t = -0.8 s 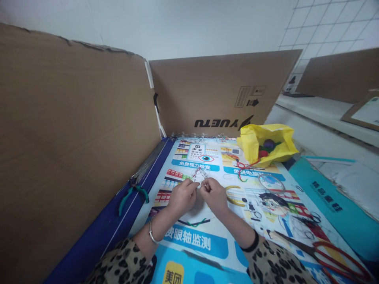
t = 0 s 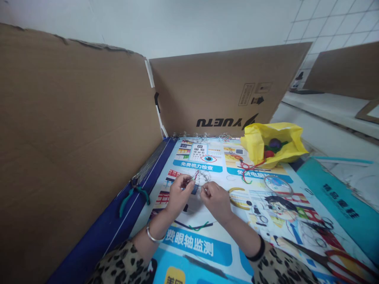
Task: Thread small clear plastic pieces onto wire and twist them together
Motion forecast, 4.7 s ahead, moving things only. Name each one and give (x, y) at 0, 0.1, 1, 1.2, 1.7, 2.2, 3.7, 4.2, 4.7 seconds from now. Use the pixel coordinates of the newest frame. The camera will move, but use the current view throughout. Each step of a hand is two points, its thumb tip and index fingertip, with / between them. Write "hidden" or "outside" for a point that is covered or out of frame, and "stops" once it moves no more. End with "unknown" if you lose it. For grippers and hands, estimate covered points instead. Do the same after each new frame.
left hand: (192, 182)/(191, 179) (191, 181)/(191, 181) (190, 181)/(190, 180) (189, 180)/(189, 180) (187, 180)/(188, 181) (189, 184)/(188, 174) (197, 188)/(197, 182) (195, 185)/(193, 181) (200, 191)/(200, 188)
right hand: (205, 188)/(204, 192) (205, 189)/(203, 192) (203, 188)/(201, 191) (203, 187)/(202, 190) (213, 179)/(209, 181) (214, 178)/(211, 183) (204, 181)/(211, 183) stops

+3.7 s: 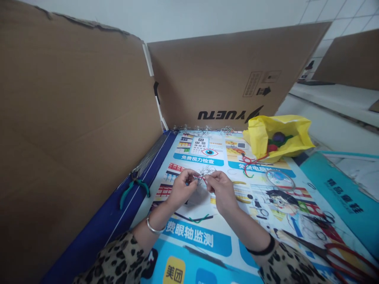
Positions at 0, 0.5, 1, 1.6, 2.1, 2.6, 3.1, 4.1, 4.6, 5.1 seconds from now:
left hand: (198, 181)/(198, 176) (196, 179)/(194, 175) (201, 185)/(201, 182) (200, 187)/(206, 187) (196, 179)/(199, 180) (193, 177)/(199, 172) (193, 176)/(195, 169) stops
right hand: (206, 175)/(213, 177) (209, 174)/(215, 177) (208, 174)/(215, 176) (207, 175)/(207, 175) (206, 175)/(206, 176) (206, 175)/(206, 175) (203, 179)/(202, 177) (202, 186)/(197, 183) (201, 187)/(198, 185) (204, 181)/(203, 181)

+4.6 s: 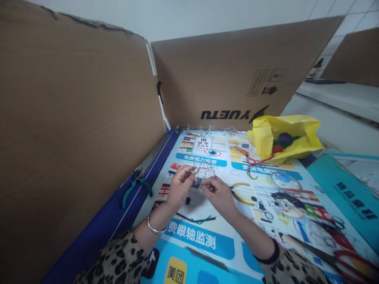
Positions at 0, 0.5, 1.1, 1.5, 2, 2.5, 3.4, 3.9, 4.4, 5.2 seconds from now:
silver wire piece with red cord: (199, 175) (199, 175) (197, 181) (201, 182) (201, 183) (201, 182) (202, 185) stops
left hand: (194, 176)/(196, 169) (195, 177)/(197, 170) (199, 183)/(195, 172) (196, 183)/(195, 174) (195, 183)/(196, 177) (197, 185)/(196, 177) (200, 188)/(197, 180) (199, 189)/(198, 181) (200, 192)/(199, 181) (199, 188)/(199, 177)
right hand: (204, 187)/(200, 185) (207, 182)/(205, 181) (203, 191)/(201, 191) (210, 186)/(208, 184) (209, 188)/(208, 181) (208, 190)/(208, 179) (207, 195)/(206, 181) (205, 197)/(203, 183) (205, 196)/(205, 182) (209, 193)/(206, 183)

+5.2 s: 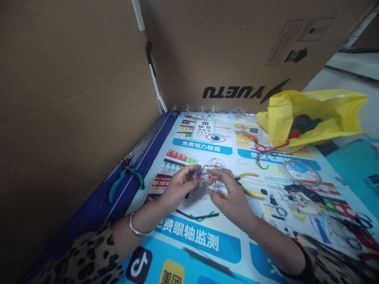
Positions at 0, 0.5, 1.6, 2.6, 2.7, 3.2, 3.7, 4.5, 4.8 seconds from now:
left hand: (200, 181)/(201, 168) (200, 181)/(199, 170) (202, 184)/(203, 187) (201, 183)/(201, 187) (201, 183)/(201, 187) (200, 183)/(202, 185) (197, 182)/(198, 186) stops

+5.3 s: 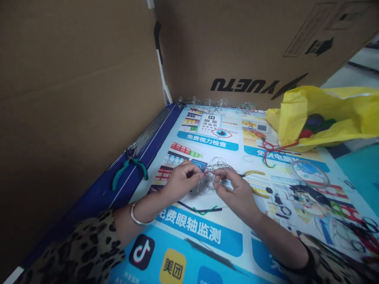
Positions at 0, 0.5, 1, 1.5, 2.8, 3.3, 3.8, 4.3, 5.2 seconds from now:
silver wire piece with red cord: (208, 177) (207, 180) (209, 183) (209, 182) (208, 184) stops
left hand: (202, 174)/(199, 180) (203, 176)/(202, 188) (202, 178)/(208, 185) (203, 181)/(208, 185) (205, 184)/(202, 187) (204, 184)/(201, 187) (202, 184)/(199, 186) (200, 184)/(198, 188) (201, 186)/(199, 190)

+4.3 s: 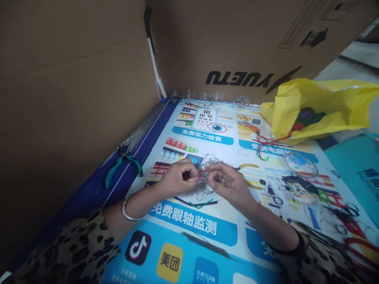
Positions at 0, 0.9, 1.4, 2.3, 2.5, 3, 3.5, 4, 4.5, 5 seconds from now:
silver wire piece with red cord: (203, 178) (203, 180) (203, 180) (203, 178) (203, 177) (202, 178) (195, 181) (196, 183) (197, 184) (200, 184)
left hand: (196, 178)/(194, 182) (197, 180)/(195, 184) (198, 180)/(196, 184) (197, 180)/(195, 183) (197, 177)/(197, 181) (198, 179)/(199, 179) (180, 176)/(182, 174) (184, 185)/(186, 177) (181, 194)/(191, 194) (181, 197)/(196, 193)
right hand: (209, 181)/(207, 171) (209, 181)/(206, 172) (208, 182)/(207, 171) (208, 180)/(208, 172) (208, 179)/(207, 170) (204, 181)/(204, 172) (203, 184)/(204, 174) (202, 185)/(203, 173) (203, 188)/(202, 174) (202, 190)/(202, 174)

